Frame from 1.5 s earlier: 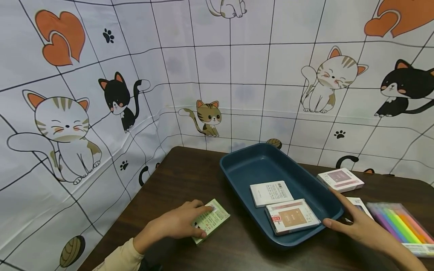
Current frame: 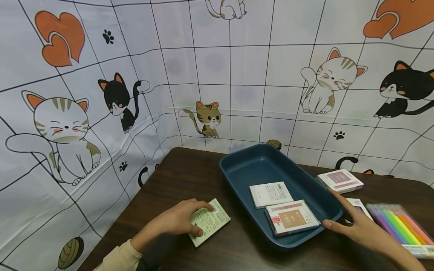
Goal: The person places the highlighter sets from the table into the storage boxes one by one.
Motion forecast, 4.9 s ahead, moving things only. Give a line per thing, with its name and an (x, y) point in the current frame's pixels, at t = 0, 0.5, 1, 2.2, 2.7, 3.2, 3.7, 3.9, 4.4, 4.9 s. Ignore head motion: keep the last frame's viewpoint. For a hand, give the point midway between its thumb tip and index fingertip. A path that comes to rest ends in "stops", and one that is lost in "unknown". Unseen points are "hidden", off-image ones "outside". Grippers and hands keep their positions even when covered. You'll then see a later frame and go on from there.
green highlighter box with panda: (209, 222) (206, 224) (206, 226) (230, 200) (258, 187) (278, 185) (289, 195) (289, 202) (282, 201) (282, 201)
left hand: (207, 221) (202, 220) (200, 219) (221, 193) (248, 180) (271, 179) (283, 186) (285, 186) (281, 181) (269, 169)

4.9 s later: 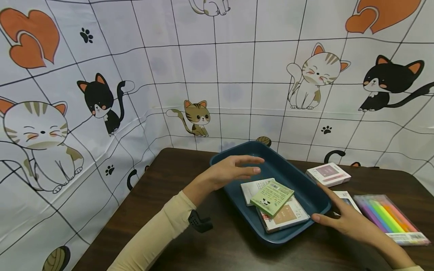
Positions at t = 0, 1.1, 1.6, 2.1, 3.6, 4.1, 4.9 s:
left hand: (258, 166) (210, 149) (206, 150) (207, 154) (213, 160) stops

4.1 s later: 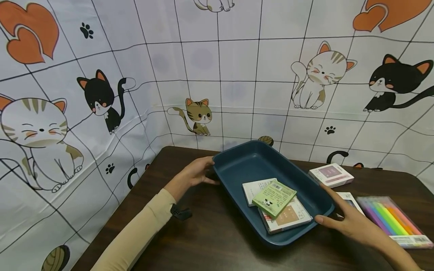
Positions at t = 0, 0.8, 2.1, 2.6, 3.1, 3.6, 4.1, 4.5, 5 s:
right hand: (315, 198) (315, 198) (347, 204) (365, 212) (379, 216) (398, 220) (411, 226) (416, 228) (403, 229)

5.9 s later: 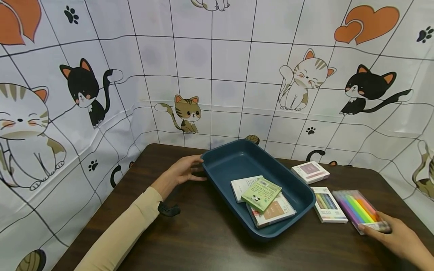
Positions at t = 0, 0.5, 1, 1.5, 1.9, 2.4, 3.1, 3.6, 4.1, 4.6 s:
clear pack of rainbow highlighters: (359, 211) (358, 207) (355, 208) (356, 209) (363, 204) (352, 189) (305, 180) (269, 180) (243, 175) (234, 172)
right hand: (366, 217) (365, 211) (363, 210) (362, 207) (374, 206) (362, 193) (315, 179) (277, 179) (248, 173) (237, 168)

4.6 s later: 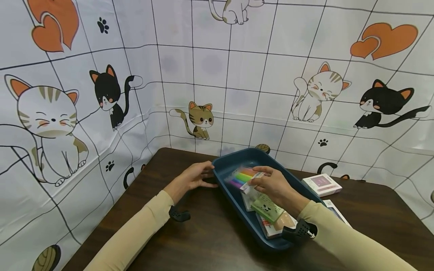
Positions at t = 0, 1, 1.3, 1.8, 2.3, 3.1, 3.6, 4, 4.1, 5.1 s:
white box of pastel highlighters: (333, 209) (333, 209) (333, 209) (333, 209) (333, 209) (333, 209) (333, 209) (333, 209) (333, 209) (334, 218)
right hand: (248, 175) (258, 168) (267, 172) (285, 178) (312, 183) (337, 203) (332, 210) (336, 211) (337, 211) (330, 217)

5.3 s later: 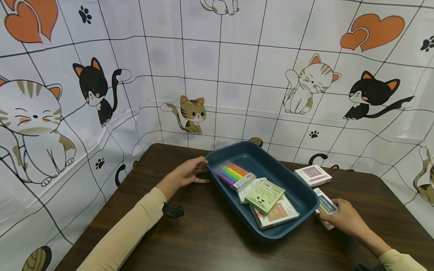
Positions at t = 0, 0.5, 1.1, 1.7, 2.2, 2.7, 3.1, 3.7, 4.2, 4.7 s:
white box of pastel highlighters: (325, 208) (330, 206) (331, 207) (338, 203) (342, 192) (311, 185) (282, 193) (256, 199) (250, 197) (247, 186)
right hand: (321, 206) (323, 202) (322, 205) (331, 201) (337, 188) (312, 182) (287, 190) (264, 197) (260, 196) (252, 184)

